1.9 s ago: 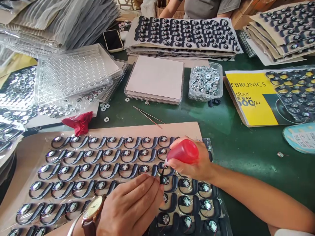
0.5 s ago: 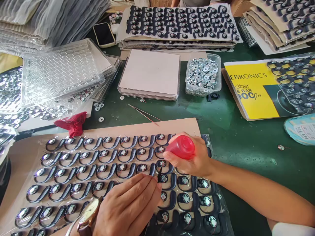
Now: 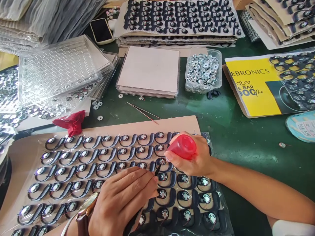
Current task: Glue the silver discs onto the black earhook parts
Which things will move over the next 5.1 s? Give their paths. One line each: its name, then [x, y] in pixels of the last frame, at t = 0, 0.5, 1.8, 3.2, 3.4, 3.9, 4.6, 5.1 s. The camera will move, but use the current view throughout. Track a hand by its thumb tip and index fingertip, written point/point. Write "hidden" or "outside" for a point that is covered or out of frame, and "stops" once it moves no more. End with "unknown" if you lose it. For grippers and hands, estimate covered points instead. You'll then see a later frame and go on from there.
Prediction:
red glue squeeze bottle: [183, 147] [179, 156] [184, 171] [189, 167] [191, 168] [185, 179] [244, 232] outside
black tweezers: [157, 172] [131, 183] [161, 192] [161, 192] [160, 193] [132, 209] outside outside
left hand: [145, 195]/[158, 184] [145, 175]/[154, 173] [152, 232]/[163, 212] [150, 225]/[162, 209] [151, 218]/[163, 206] [146, 197]/[158, 196] outside outside
right hand: [166, 155]/[172, 151] [163, 167]/[169, 155] [167, 182]/[173, 172] [172, 174]/[177, 170] [173, 175]/[179, 172] [167, 194]/[172, 177] outside/[219, 217] outside/[208, 229]

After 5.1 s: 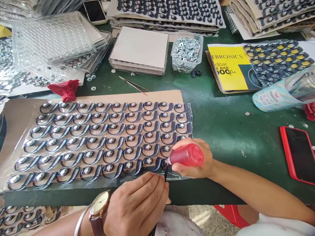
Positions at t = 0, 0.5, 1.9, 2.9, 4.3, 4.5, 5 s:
red glue squeeze bottle: [187, 156] [191, 149] [189, 157] [187, 134] [190, 131] [191, 131] [188, 135]
black tweezers: [166, 174] [166, 173] [144, 173] [166, 157] [166, 155] [165, 155] [143, 169]
left hand: [164, 201]/[169, 189] [161, 199]/[168, 188] [154, 167]/[163, 168] [163, 178]/[168, 171] [161, 176]/[167, 169] [161, 175]/[167, 167] [154, 158]/[164, 155]
right hand: [172, 168]/[175, 153] [175, 155]/[179, 149] [174, 167]/[178, 155] [172, 140]/[176, 135] [175, 134]/[179, 135] [177, 134]/[181, 137] [173, 140]/[179, 138]

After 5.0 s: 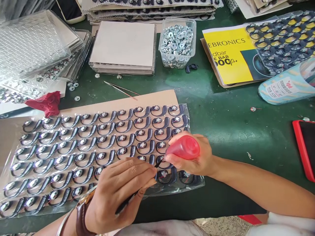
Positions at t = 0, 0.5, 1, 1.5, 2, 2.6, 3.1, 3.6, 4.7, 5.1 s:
red glue squeeze bottle: [184, 148] [187, 127] [177, 130] [183, 126] [181, 125] [184, 125] [184, 127] [182, 129] [173, 113] [177, 111]
black tweezers: [131, 197] [143, 187] [159, 155] [158, 154] [158, 154] [156, 150] [128, 166] [129, 164] [155, 137] [155, 137]
left hand: [145, 180]/[157, 175] [146, 182]/[157, 174] [153, 183]/[161, 171] [152, 179]/[161, 169] [152, 178]/[160, 168] [144, 167]/[158, 160] [144, 155]/[154, 150] [144, 154]/[154, 149] [142, 166]/[157, 151] [142, 164]/[158, 151]
right hand: [166, 157]/[173, 151] [166, 142]/[176, 139] [161, 140]/[168, 134] [166, 133]/[171, 129] [164, 132]/[170, 131] [167, 130]/[172, 130] [169, 131]/[173, 131] [165, 135]/[171, 134] [157, 121]/[163, 117] [160, 117]/[166, 116]

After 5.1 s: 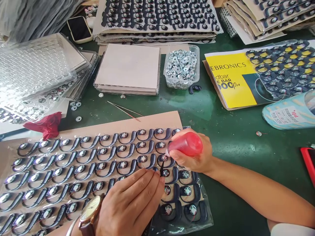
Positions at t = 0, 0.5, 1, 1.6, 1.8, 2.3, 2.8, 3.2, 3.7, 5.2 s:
red glue squeeze bottle: [186, 145] [184, 142] [188, 141] [189, 145] [188, 124] [178, 129] [182, 127] [180, 125] [184, 125] [175, 113]
black tweezers: [162, 169] [162, 169] [161, 169] [132, 187] [139, 202] [160, 155] [160, 155] [160, 154] [159, 154] [158, 140]
left hand: [148, 210]/[165, 187] [150, 208]/[164, 187] [150, 195]/[163, 183] [146, 175]/[158, 170] [145, 183]/[159, 172] [151, 194]/[165, 171] [150, 193]/[165, 171] [150, 193]/[164, 172] [151, 177]/[162, 166] [151, 169]/[163, 154]
right hand: [168, 152]/[174, 148] [168, 148]/[173, 147] [172, 145]/[178, 149] [171, 151]/[177, 149] [170, 134]/[178, 137] [162, 136]/[168, 136] [165, 133]/[170, 136] [163, 131]/[170, 132] [167, 128]/[175, 133] [160, 119]/[165, 120]

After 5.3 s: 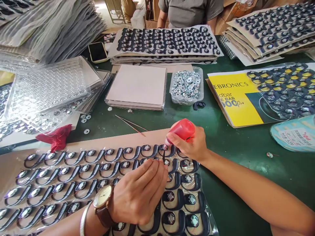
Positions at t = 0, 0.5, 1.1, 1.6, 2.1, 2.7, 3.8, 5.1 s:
red glue squeeze bottle: [182, 131] [184, 128] [186, 127] [186, 129] [197, 127] outside outside outside
black tweezers: [164, 158] [164, 157] [163, 156] [146, 179] [132, 169] outside outside outside
left hand: [157, 191]/[169, 174] [156, 189]/[168, 173] [160, 178]/[167, 168] [152, 168]/[164, 163] [150, 162]/[158, 159] outside outside outside
right hand: [167, 136]/[172, 137] [170, 132]/[175, 134] [173, 128]/[178, 135] [173, 130]/[178, 138] [184, 129]/[184, 136] outside outside outside

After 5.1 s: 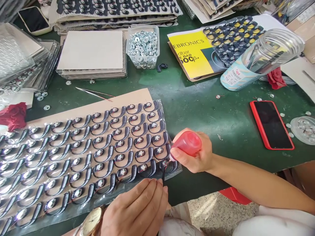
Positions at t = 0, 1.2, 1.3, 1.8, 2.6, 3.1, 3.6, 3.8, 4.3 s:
red glue squeeze bottle: [187, 144] [174, 130] [173, 132] [173, 133] [176, 129] [175, 128] [178, 128] stops
black tweezers: [163, 176] [157, 163] [157, 162] [157, 161] [156, 161] [156, 160] [155, 158] [153, 156] [126, 181]
left hand: [162, 206]/[167, 193] [154, 183]/[159, 175] [155, 183]/[159, 175] [155, 182]/[160, 175] [154, 181]/[159, 174] [153, 183]/[159, 175] [151, 178]/[157, 171] [144, 173]/[154, 167] [139, 167]/[151, 161]
right hand: [170, 150]/[177, 152] [158, 139]/[167, 139] [157, 141]/[165, 140] [157, 141]/[164, 137] [160, 135]/[166, 134] [160, 135]/[165, 134] [163, 134]/[169, 138] stops

